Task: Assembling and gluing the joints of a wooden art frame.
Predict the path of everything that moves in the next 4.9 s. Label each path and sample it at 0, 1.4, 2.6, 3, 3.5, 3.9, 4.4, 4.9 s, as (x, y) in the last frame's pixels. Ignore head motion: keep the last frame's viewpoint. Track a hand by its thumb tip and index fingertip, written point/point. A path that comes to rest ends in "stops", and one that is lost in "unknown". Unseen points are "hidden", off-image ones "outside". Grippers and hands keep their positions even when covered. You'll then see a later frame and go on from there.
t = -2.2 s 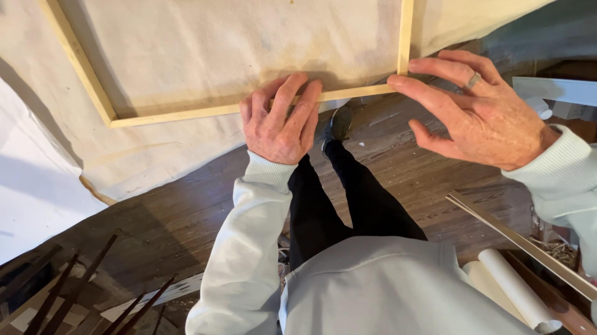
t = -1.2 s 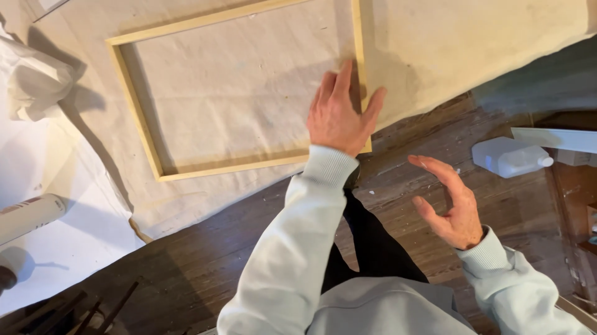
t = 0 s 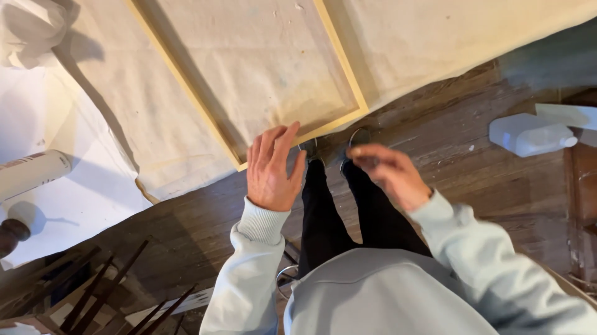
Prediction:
light wooden rectangular frame: (252, 51) (273, 92) (277, 88) (276, 89) (264, 85) (262, 86) (263, 91) (266, 90)
left hand: (301, 152)/(298, 127) (322, 135)/(325, 118) (324, 138)/(327, 119) (325, 139)/(327, 120) (338, 131)/(343, 115) (337, 127)/(336, 123) (334, 129)/(335, 122) (339, 133)/(338, 123)
right hand: (373, 175)/(357, 147) (405, 130)/(373, 104) (407, 130)/(368, 107) (414, 123)/(369, 102) (409, 160)/(406, 111) (374, 151)/(365, 123) (379, 121)/(387, 70) (393, 150)/(381, 117)

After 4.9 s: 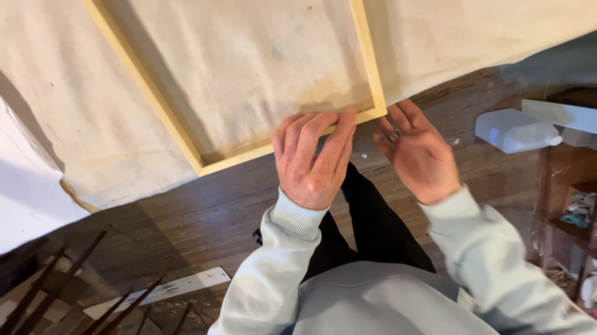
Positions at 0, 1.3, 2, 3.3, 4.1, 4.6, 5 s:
light wooden rectangular frame: (250, 61) hidden hidden hidden (204, 61) outside outside
right hand: (408, 140)/(394, 98) outside unknown

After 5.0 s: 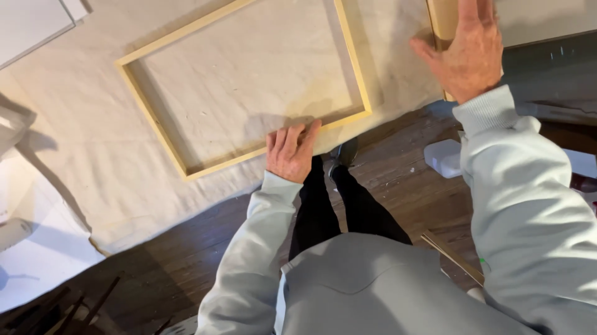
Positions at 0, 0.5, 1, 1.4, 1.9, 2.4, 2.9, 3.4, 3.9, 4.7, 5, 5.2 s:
light wooden rectangular frame: (252, 79) (230, 78) (242, 104) (243, 116) (244, 110) (239, 110) (235, 112) (234, 113) (234, 115) stops
yellow sanding block: (446, 33) (411, 117) (393, 111) (391, 94) (401, 97) (404, 101) (400, 112) (391, 117) (384, 114) (380, 112) (395, 109) (378, 111)
left hand: (305, 137)/(316, 119) (314, 130)/(312, 117) (313, 128)/(305, 121) (315, 128)/(306, 123) (314, 127)/(306, 121) stops
right hand: (420, 38)/outside (394, 132)/(390, 106) (367, 121)/(355, 112) (373, 116)/(358, 105) (374, 116)/(358, 105) (377, 119)/(362, 112) (376, 126)/(359, 116) (371, 125)/(354, 117) (371, 125)/(354, 116) (363, 131)/(346, 121) (374, 121)/(358, 112) (369, 123)/(350, 114)

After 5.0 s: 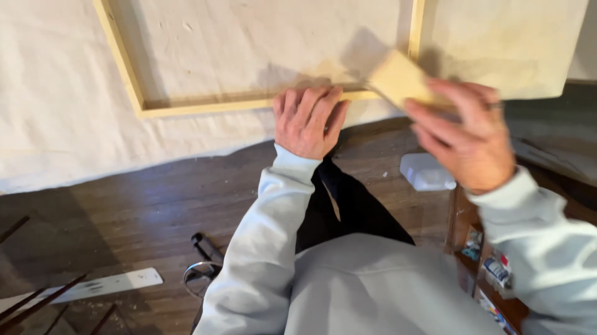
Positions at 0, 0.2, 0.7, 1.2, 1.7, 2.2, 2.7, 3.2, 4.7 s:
light wooden rectangular frame: (264, 37) (265, 43) (269, 40) (274, 22) (275, 8) (266, 13) (254, 16) (259, 22) (265, 31)
yellow sanding block: (434, 107) (413, 105) (422, 93) (443, 86) (459, 101) (447, 101) (429, 106) (422, 115) (438, 82)
right hand: (416, 115)/(406, 98) (410, 115)/(395, 97) (414, 109)/(401, 91) (421, 106)/(408, 87) (427, 117)/(412, 94) (417, 114)/(404, 99) (402, 116)/(394, 96) (403, 121)/(392, 103) (414, 106)/(410, 88)

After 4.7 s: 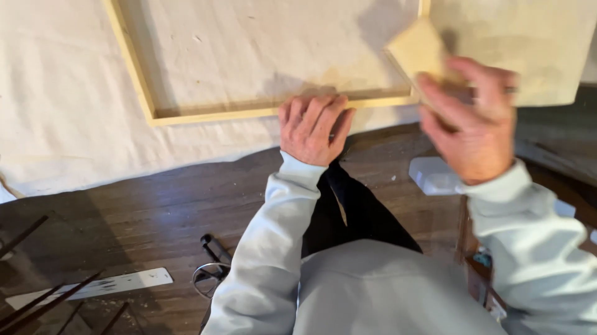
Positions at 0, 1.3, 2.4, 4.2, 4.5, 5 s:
light wooden rectangular frame: (273, 42) (271, 40) (272, 38) (259, 1) stops
yellow sanding block: (446, 88) (451, 92) (444, 90) (450, 100) (450, 91) (450, 94)
right hand: (422, 112)/(417, 95) (423, 108)/(420, 92) (424, 111)/(416, 96) (460, 92)/(471, 88) (419, 112)/(420, 90) (420, 117)/(420, 94)

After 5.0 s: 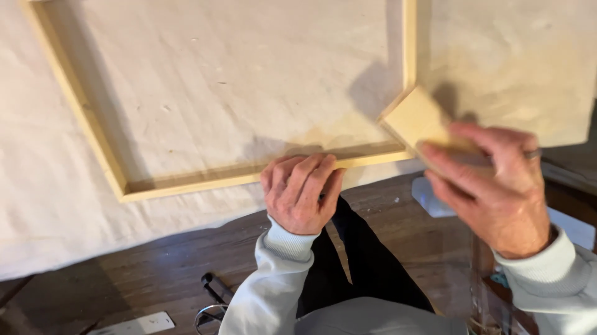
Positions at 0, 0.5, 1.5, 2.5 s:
yellow sanding block: (450, 155) (453, 162) (448, 167) (562, 209)
left hand: (336, 163)/(333, 155) (336, 163)/(332, 155) (335, 162)/(332, 155) (346, 191)/(341, 173)
right hand: (420, 175)/(417, 157) (426, 174)/(420, 160) (434, 167)/(421, 162) (553, 253)/(544, 224)

